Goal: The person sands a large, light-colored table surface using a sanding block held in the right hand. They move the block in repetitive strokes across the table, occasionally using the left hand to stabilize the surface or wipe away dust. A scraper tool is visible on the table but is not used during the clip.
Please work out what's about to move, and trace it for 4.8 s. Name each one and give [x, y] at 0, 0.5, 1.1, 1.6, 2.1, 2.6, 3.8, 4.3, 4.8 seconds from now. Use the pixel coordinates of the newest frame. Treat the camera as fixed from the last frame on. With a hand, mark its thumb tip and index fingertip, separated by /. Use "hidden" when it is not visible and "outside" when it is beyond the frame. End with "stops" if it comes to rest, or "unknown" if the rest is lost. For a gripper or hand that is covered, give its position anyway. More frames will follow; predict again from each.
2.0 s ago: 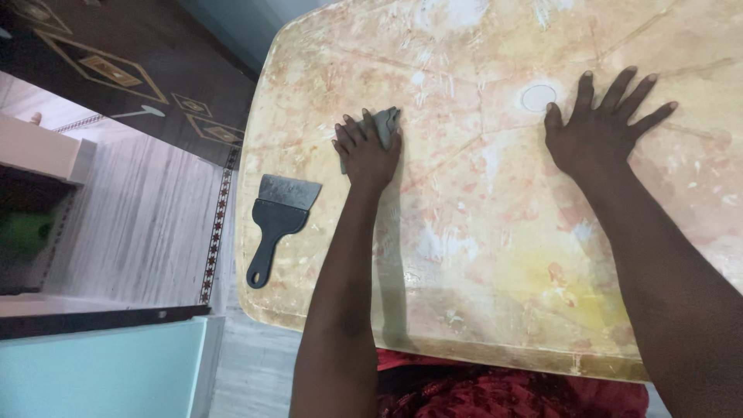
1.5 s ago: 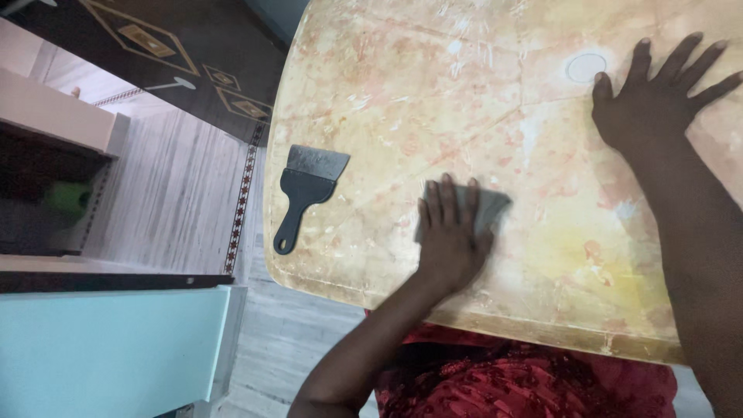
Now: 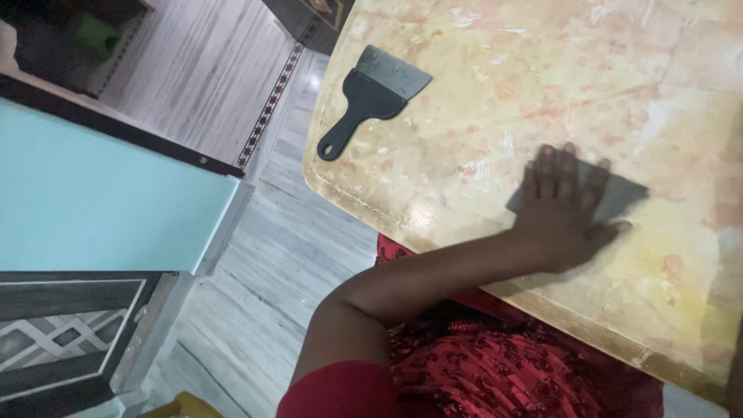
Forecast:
folded gray sandpaper: [574, 195] [616, 105] [637, 105] [734, 51] outside [638, 34] [578, 45] [576, 57] [687, 40]
left hand: [621, 224]/[601, 157] [673, 128]/[648, 64] [608, 58]/[593, 28] [611, 64]/[581, 34] [588, 57]/[567, 36] [582, 57]/[560, 37] [608, 56]/[571, 16] stops

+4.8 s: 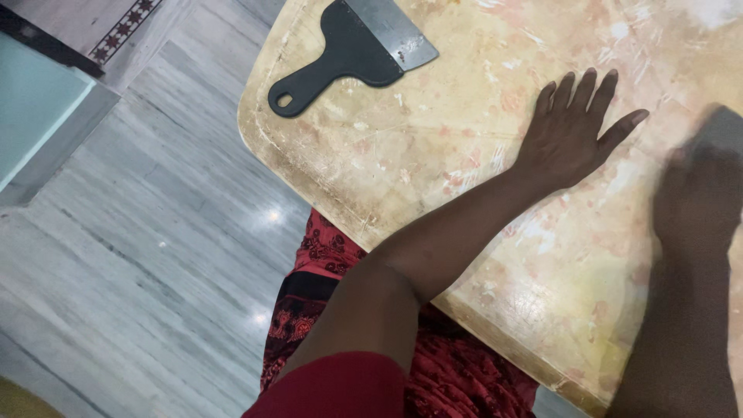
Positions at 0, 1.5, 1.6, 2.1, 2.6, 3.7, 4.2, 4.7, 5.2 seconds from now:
folded gray sandpaper: [716, 145] [610, 152] [607, 159] [531, 248] [652, 84] [507, 242] [569, 71] [582, 134] [599, 297]
left hand: [635, 127]/[609, 70] [634, 220]/[653, 161] [632, 226]/[650, 165] [542, 314]/[568, 251] [669, 126]/[689, 78] [523, 304]/[531, 229] [599, 121]/[588, 60] [608, 213]/[615, 121] [606, 311]/[626, 254]
right hand: [644, 159]/[671, 124] [679, 159]/[717, 146] [679, 160]/[715, 147] [685, 168]/[715, 162] [711, 169]/outside [726, 180]/outside [719, 178]/outside [721, 175]/outside [716, 198]/[717, 179]

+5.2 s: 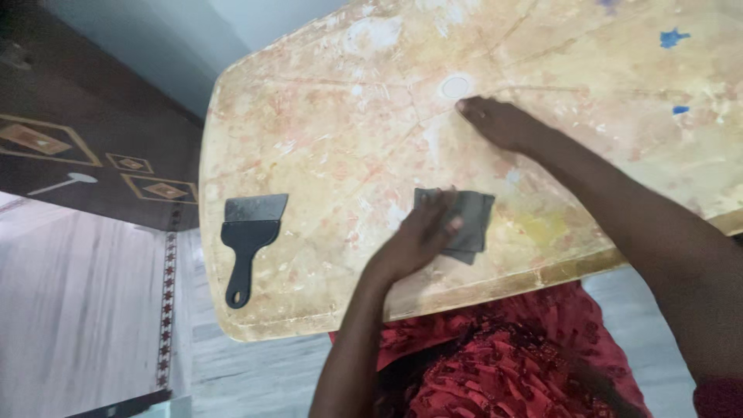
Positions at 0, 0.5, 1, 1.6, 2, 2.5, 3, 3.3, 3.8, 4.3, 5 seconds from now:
folded gray sandpaper: [453, 223] [530, 161] [668, 160] [629, 151] [686, 135] [603, 76] outside [623, 2] [404, 47] [537, 66] outside
left hand: [456, 228]/[445, 187] [407, 171]/[385, 150] [415, 170]/[390, 148] [413, 170]/[389, 149] [411, 171]/[388, 149] [399, 174]/[388, 150] [406, 170]/[392, 146] [405, 170]/[391, 146] [404, 165]/[390, 141] [403, 165]/[389, 140] [405, 180]/[388, 154]
right hand: [460, 117]/[462, 103] [511, 204]/[505, 170] [598, 165]/[642, 138] [580, 179]/[602, 146] [615, 138]/[662, 116] [561, 108]/[574, 76] outside [559, 11]/outside [385, 75]/[379, 61] unknown

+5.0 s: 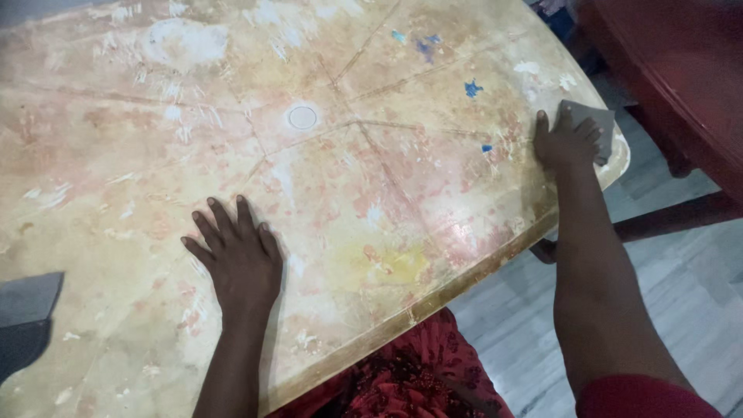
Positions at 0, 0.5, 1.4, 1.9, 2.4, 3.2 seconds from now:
folded gray sandpaper: [583, 132] [391, 255] [428, 232] [301, 316] [290, 341] [303, 304]
black-handled metal scraper: [19, 334] [19, 334] outside [69, 325] [445, 162] [508, 150]
left hand: [266, 230]/[238, 199] [320, 391]/[320, 355] outside [96, 362]/[50, 376] [375, 329]/[343, 282] [344, 339]/[308, 281]
right hand: [540, 113]/[569, 104] [330, 324]/[353, 245] [378, 266]/[398, 215] [283, 363]/[267, 320] [448, 203]/[438, 184] [470, 155]/[483, 137]

